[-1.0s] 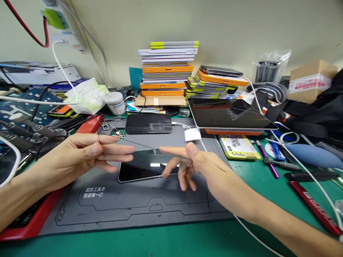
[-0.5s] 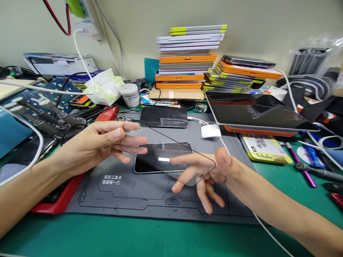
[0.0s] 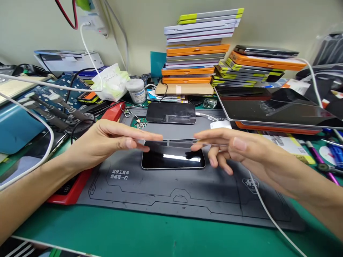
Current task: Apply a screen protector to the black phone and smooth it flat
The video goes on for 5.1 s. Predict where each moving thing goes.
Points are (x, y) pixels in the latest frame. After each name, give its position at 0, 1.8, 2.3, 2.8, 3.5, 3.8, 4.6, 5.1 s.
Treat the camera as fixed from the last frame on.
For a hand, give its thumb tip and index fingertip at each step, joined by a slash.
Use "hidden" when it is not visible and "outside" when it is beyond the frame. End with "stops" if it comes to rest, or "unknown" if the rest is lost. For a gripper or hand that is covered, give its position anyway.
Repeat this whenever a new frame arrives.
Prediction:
clear glass screen protector: (171, 143) hidden hidden (177, 153) (174, 153) stops

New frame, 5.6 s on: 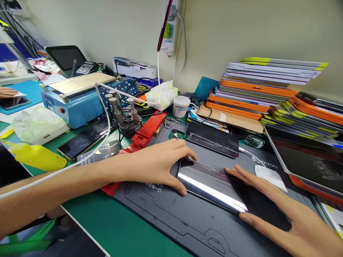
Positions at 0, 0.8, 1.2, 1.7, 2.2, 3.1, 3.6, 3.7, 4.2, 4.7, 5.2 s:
left hand: (189, 196)/(196, 163) (184, 194)/(191, 161) (180, 192)/(189, 159) (188, 195)/(197, 162) (185, 190)/(199, 162) (186, 192)/(199, 154) (186, 192)/(200, 161) (186, 192)/(200, 161) (187, 192)/(200, 159) (187, 193)/(199, 159) (184, 191)/(198, 159)
right hand: (243, 208)/(237, 170) (245, 223)/(232, 174) (246, 223)/(234, 175) (243, 217)/(233, 172) (243, 212)/(233, 172) (242, 210)/(234, 170) (243, 213)/(234, 173) (244, 214)/(235, 173) (242, 211)/(235, 172) stops

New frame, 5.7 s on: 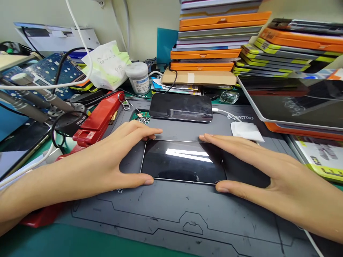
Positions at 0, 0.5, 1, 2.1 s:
left hand: (151, 178)/(162, 133) (154, 182)/(156, 141) (151, 180)/(152, 140) (153, 181)/(154, 144)

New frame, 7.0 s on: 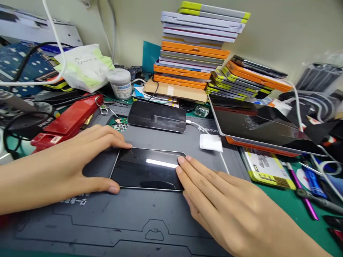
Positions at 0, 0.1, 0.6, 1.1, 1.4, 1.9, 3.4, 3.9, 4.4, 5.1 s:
folded white wipe: (211, 143) (211, 143) (211, 143) (211, 143) (208, 143) (178, 161) (152, 176) (151, 169) (149, 170) (145, 174)
right hand: (196, 196)/(179, 176) (197, 197)/(179, 176) (216, 167)/(198, 150) (213, 158)/(208, 150) (213, 146)/(206, 142) (193, 167)/(183, 166) (176, 178)/(155, 182) (170, 168)/(155, 173) (157, 187)/(158, 184) (165, 181)/(150, 176)

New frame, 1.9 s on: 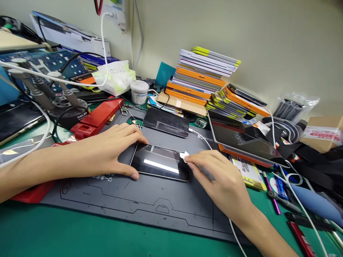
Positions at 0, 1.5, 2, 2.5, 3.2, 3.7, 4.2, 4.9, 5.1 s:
folded white wipe: (185, 156) (169, 163) (167, 159) (167, 159) (163, 162) (153, 161) (164, 161) (153, 163) (156, 169)
left hand: (139, 175)/(146, 145) (139, 132)/(147, 141) (140, 133)/(147, 142) (140, 135)/(148, 142) (139, 138)/(148, 143) (139, 139)/(147, 143) stops
right hand: (194, 162)/(187, 161) (184, 166)/(169, 168) (179, 160)/(168, 163) (173, 169)/(169, 171) (176, 168)/(165, 164) (166, 166)/(154, 161) (175, 161)/(168, 160) (170, 170)/(157, 164) (171, 172)/(159, 169)

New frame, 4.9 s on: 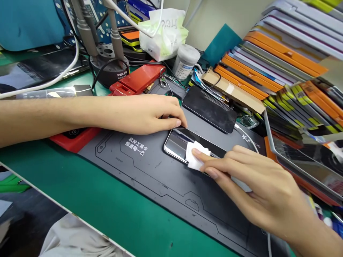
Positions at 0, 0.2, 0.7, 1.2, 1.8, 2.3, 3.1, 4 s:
folded white wipe: (197, 156) (203, 165) (204, 173) (198, 168) (208, 152) (186, 133) (195, 139) (230, 169)
left hand: (181, 123)/(186, 128) (181, 123)/(186, 128) (181, 123)/(186, 128) (179, 122)/(185, 128) (171, 120)/(187, 114) (169, 117)/(187, 114) (169, 118)/(188, 118) (175, 156)/(187, 127)
right hand: (216, 170)/(200, 158) (219, 174)/(203, 166) (216, 178)/(202, 171) (217, 185)/(204, 177) (214, 158)/(207, 150) (199, 136)/(192, 139) (203, 136)/(203, 153) (242, 180)/(236, 174)

